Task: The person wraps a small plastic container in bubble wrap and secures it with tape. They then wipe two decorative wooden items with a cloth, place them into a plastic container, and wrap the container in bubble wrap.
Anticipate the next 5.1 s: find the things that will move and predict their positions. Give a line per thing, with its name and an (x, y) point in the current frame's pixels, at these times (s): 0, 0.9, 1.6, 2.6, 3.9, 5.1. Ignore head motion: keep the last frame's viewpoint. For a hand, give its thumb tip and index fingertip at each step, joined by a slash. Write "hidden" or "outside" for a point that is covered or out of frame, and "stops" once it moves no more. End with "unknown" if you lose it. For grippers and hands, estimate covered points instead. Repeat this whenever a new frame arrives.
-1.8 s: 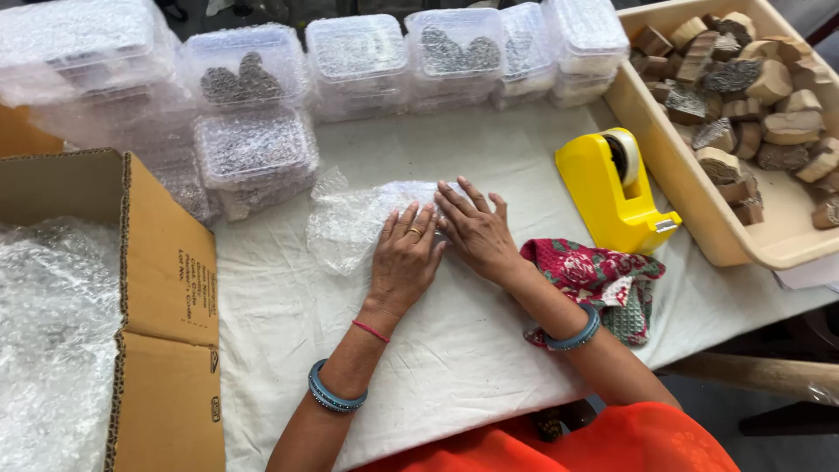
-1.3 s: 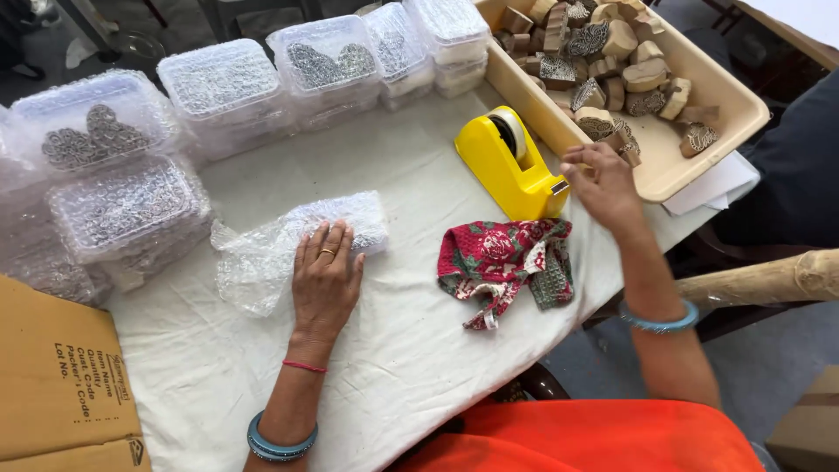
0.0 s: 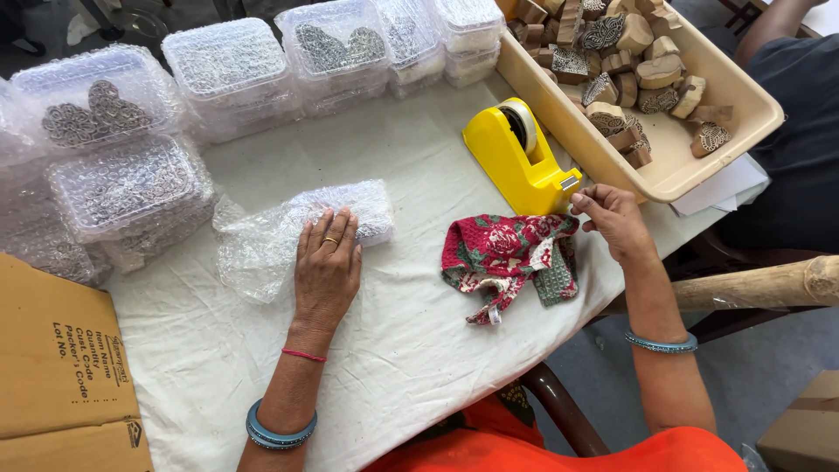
bubble-wrapped plastic container: (341, 216) (341, 216) (341, 216) (321, 220) (345, 214) (331, 209)
strip of clear tape: (570, 201) (355, 213) (349, 219) hidden hidden hidden
left hand: (358, 247)/(353, 217) (359, 247)/(355, 219) (352, 243)/(350, 218) (304, 277)/(279, 223) (242, 218)/(238, 227) (227, 223)/(215, 226)
right hand: (576, 197)/(576, 201) (355, 205)/(360, 202) (348, 209)/(357, 191) (326, 229)/(318, 212) (261, 189)/(277, 167) (290, 237)/(273, 218)

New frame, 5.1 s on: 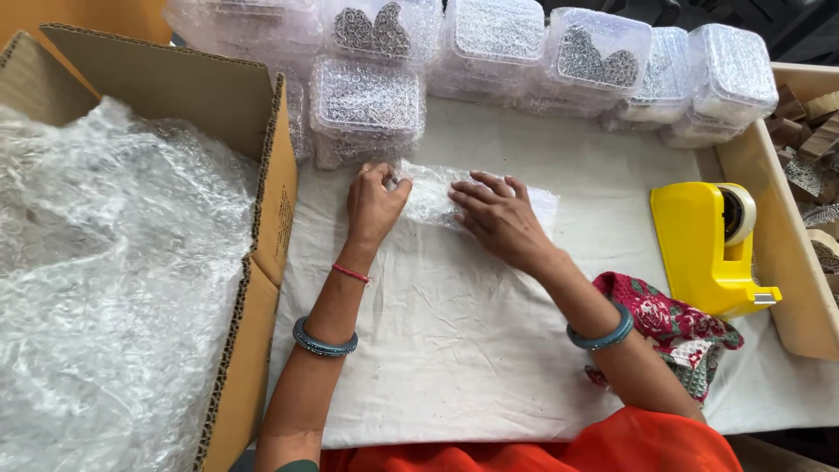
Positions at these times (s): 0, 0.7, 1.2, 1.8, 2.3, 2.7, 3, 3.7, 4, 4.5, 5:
left hand: (409, 178)/(395, 175) (441, 239)/(420, 241) (430, 200)/(424, 195) (458, 180)/(421, 158) (422, 184)/(413, 168) (418, 185)/(411, 173) (422, 183)/(415, 171) (422, 174)/(421, 162) (434, 176)/(436, 163) (476, 186)/(471, 167) (516, 233)/(505, 178)
right hand: (459, 218)/(452, 194) (457, 183)/(457, 160) (454, 220)/(448, 201) (449, 219)/(453, 214) (450, 218)/(450, 211) (456, 211)/(464, 196) (463, 181)/(465, 158) (448, 216)/(455, 192) (453, 216)/(460, 197) (519, 226)/(526, 195) (526, 208)/(531, 174)

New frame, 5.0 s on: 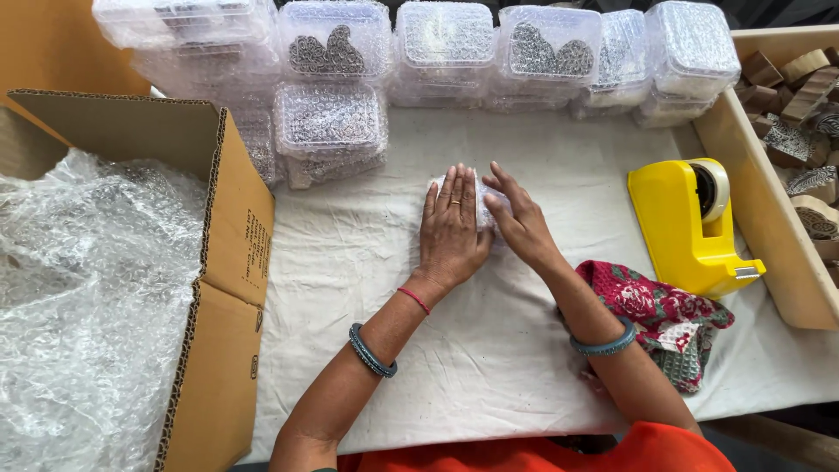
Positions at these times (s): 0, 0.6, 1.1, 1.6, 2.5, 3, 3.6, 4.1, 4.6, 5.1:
bubble-wrapped plastic container: (472, 207) (464, 203) (465, 205) (473, 207) (473, 216) (479, 225) (477, 222) (487, 224) stops
left hand: (486, 220)/(467, 168) (455, 225)/(457, 180) (453, 224)/(461, 184) (463, 217)/(467, 186) (437, 208)/(444, 183) (444, 206)/(449, 197) (452, 229)/(453, 196) (468, 235)/(473, 205) (469, 232)/(475, 208) (463, 230)/(469, 205)
right hand: (492, 194)/(495, 160) (470, 210)/(468, 173) (469, 214)/(468, 190) (482, 230)/(478, 210) (482, 237)/(480, 202) (486, 245)/(481, 212) (485, 245)/(481, 215) (487, 236)/(488, 196) (481, 246)/(480, 215) (720, 252)/(731, 232)

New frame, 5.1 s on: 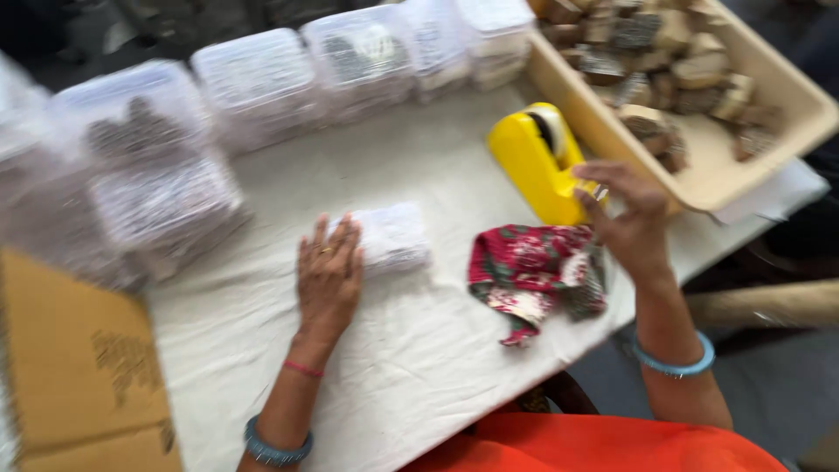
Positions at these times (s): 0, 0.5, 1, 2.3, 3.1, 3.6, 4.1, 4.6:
strip of clear tape: hidden hidden (593, 166) (377, 248) (390, 243) hidden hidden hidden
left hand: (359, 251)/(358, 224) (360, 250)/(358, 224) (360, 250)/(357, 223) (374, 247)/(366, 219) (375, 247)/(376, 218) (372, 244)/(373, 218) (368, 250)/(347, 212) (369, 250)/(361, 221)
right hand: (579, 191)/(580, 171) (591, 179)/(585, 176) (612, 178)/(609, 183) (376, 246)/(385, 242) (393, 245)/(422, 222) (490, 228)/(496, 211) (618, 172)/(620, 166) (599, 169)/(596, 173)

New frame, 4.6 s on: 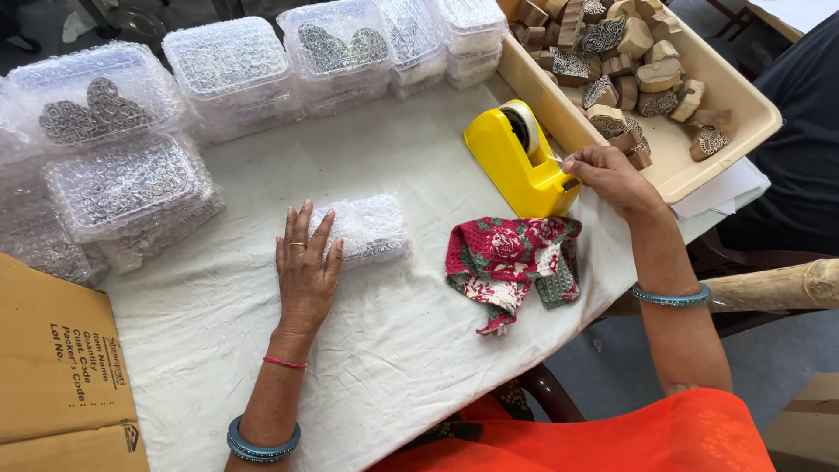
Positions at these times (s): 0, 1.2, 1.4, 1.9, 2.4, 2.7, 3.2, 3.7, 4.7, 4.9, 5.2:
strip of clear tape: (554, 157) (408, 203) (377, 213) (348, 198) (353, 206) (357, 207) hidden hidden hidden hidden hidden
left hand: (343, 243)/(334, 214) (352, 241)/(334, 209) (353, 238)/(336, 207) (351, 236)/(329, 199) (351, 235)/(342, 208) (352, 236)/(348, 208) (346, 233)/(330, 196) (309, 241)/(299, 212) (330, 247)/(310, 211) (340, 252)/(312, 211) (346, 255)/(316, 212)
right hand: (567, 165)/(564, 169) (515, 206)/(514, 206) (378, 211)/(394, 208) (345, 191)/(356, 188) (353, 202)/(368, 197) (358, 208)/(375, 183) (434, 185)/(444, 181) (598, 177)/(599, 175) (581, 166)/(578, 164) (587, 160)/(584, 161) (593, 162)/(599, 161)

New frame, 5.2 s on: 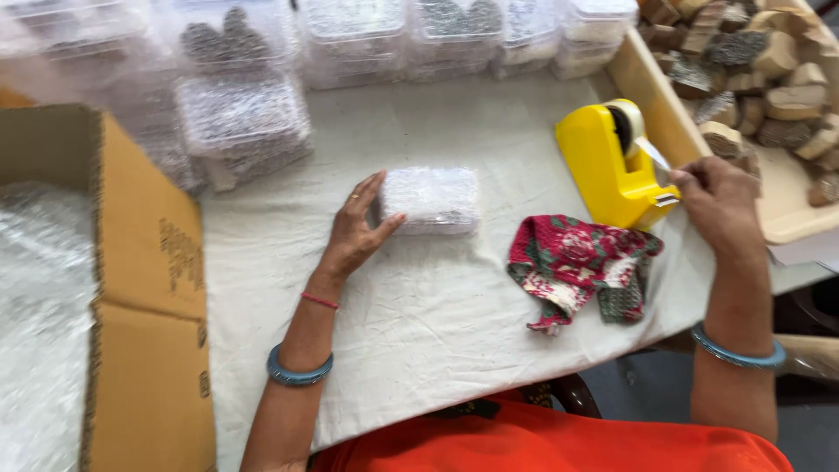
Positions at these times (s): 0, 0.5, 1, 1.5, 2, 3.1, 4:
strip of clear tape: (655, 160) (664, 200) (663, 204) (650, 214) (458, 210) (427, 216) hidden
left hand: (406, 219)/(385, 174) (402, 218)/(383, 175) (402, 219)/(384, 173) (399, 218)/(377, 174) (406, 215)/(382, 170) (410, 215)/(385, 169) (353, 188)/(366, 178)
right hand: (680, 173)/(686, 174) (666, 205)/(663, 209) (666, 208)/(666, 211) (670, 211)/(663, 209) (468, 209)/(469, 208) (427, 216)/(458, 203) (487, 207)/(476, 197)

